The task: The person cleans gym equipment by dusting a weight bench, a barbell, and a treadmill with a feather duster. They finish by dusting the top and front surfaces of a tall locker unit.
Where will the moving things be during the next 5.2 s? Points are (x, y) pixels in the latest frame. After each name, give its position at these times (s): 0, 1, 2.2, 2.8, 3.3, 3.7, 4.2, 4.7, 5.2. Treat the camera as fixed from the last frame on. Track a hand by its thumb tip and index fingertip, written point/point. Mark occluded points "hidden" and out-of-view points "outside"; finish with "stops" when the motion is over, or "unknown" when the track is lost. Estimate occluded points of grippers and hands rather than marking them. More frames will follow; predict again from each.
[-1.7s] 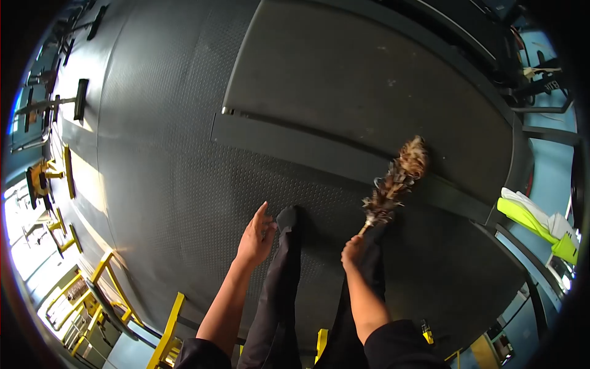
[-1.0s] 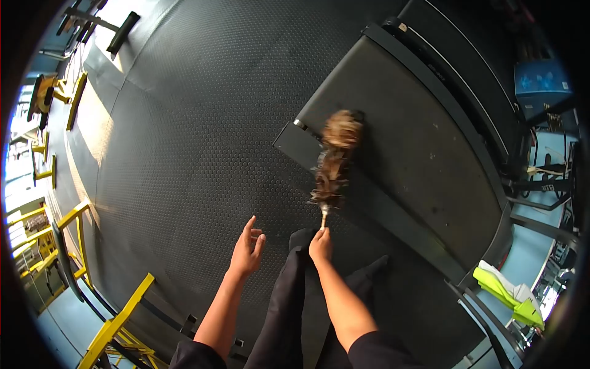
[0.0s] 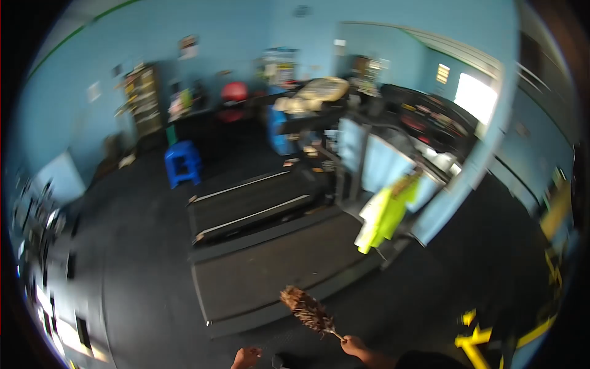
brown feather duster: (311, 313) (437, 346) (504, 271) (511, 259) (511, 225) (509, 216) (507, 206) (501, 182) (498, 157)
left hand: (263, 354)/(263, 354) (405, 330)/(411, 325) (478, 250)/(474, 250) (490, 220)/(489, 222) (488, 214)/(487, 215) unknown
right hand: (340, 344)/(342, 343) (443, 367)/outside (503, 282)/(502, 283) (510, 259)/(509, 261) (513, 237)/(512, 238) unknown

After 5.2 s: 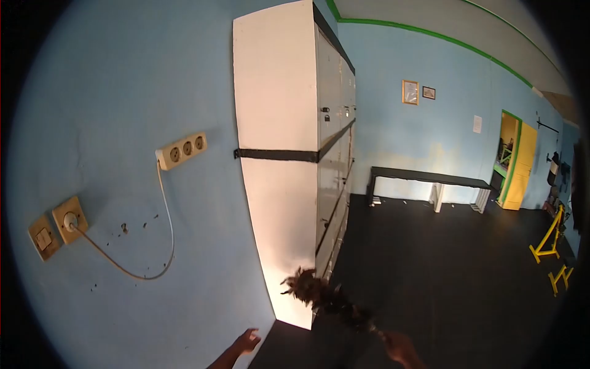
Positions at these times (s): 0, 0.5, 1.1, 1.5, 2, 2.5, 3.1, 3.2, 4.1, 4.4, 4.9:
brown feather duster: (330, 300) (317, 77) (285, 44) (279, 16) (270, 54) (277, 92) (282, 166) (283, 193) (287, 267) (285, 283) (297, 316)
left hand: (260, 341)/(255, 331) (258, 179)/(246, 154) (241, 180)/(242, 160) (241, 179)/(242, 160) (241, 179)/(243, 160) (241, 179)/(245, 160) (258, 222)/(250, 206) (262, 232)/(251, 217) (282, 296)/(273, 287) (293, 316)/(281, 310) (300, 335)/(286, 333)
right hand: (384, 339)/(383, 334) (402, 116)/(396, 108) (360, 62)/(356, 58) (348, 36)/(344, 31) (342, 57)/(337, 52) (352, 123)/(344, 114) (355, 191)/(343, 182) (355, 201)/(343, 192) (334, 280)/(327, 271) (329, 298)/(318, 291) (325, 314)/(316, 311)

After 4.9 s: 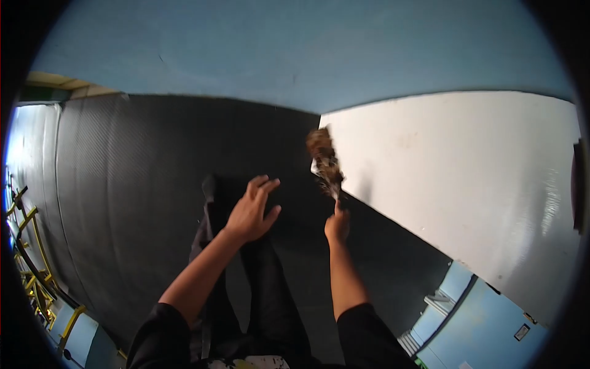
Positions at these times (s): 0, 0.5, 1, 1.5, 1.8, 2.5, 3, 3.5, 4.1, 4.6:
brown feather duster: (326, 164) (322, 155) (326, 213) (430, 334) hidden hidden hidden hidden hidden hidden
left hand: (277, 209)/(275, 180) (261, 225)/(251, 199) (249, 277)/(235, 253) outside unknown
right hand: (335, 216)/(340, 199) (331, 207)/(334, 193) (345, 263)/(344, 249) (384, 361)/(388, 353) unknown

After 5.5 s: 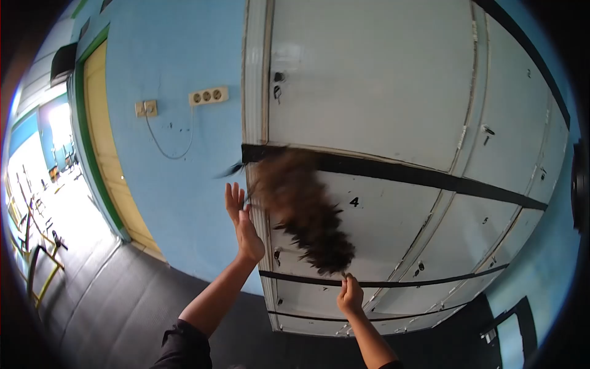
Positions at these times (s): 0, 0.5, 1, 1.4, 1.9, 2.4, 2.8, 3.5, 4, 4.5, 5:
brown feather duster: (307, 215) (382, 244) (346, 235) (342, 248) (354, 297) (312, 298) (319, 308) (342, 320) (280, 320) (343, 335) (273, 330)
left hand: (241, 211)/(231, 184) (243, 230)/(238, 208) (230, 270)/(232, 253) (227, 328)/(229, 313) (282, 333)/(278, 322) (294, 346)/(285, 337) (302, 356)/(294, 350) (320, 354)/(311, 350) outside outside outside
right hand: (343, 283)/(344, 277) (379, 300)/(378, 300) (364, 299)/(364, 296) (398, 295)/(398, 290) (423, 308)/(417, 302) (373, 297)/(361, 290) (372, 301)/(358, 298) (396, 308)/(383, 308) (329, 308)/(320, 307) (352, 314)/(345, 314) (298, 316)/(291, 316)

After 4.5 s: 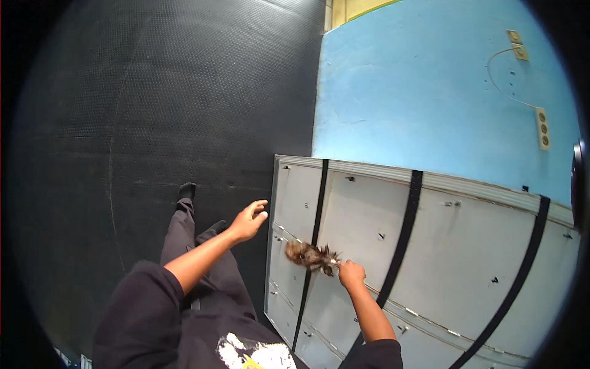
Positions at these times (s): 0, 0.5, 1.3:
brown feather duster: (313, 257) (304, 169) (281, 171)
left hand: (266, 216)/(265, 202) (250, 215)/(247, 207) (244, 215)/(239, 208)
right hand: (345, 266)/(341, 257) (331, 200)/(328, 191) (296, 195)/(298, 195)

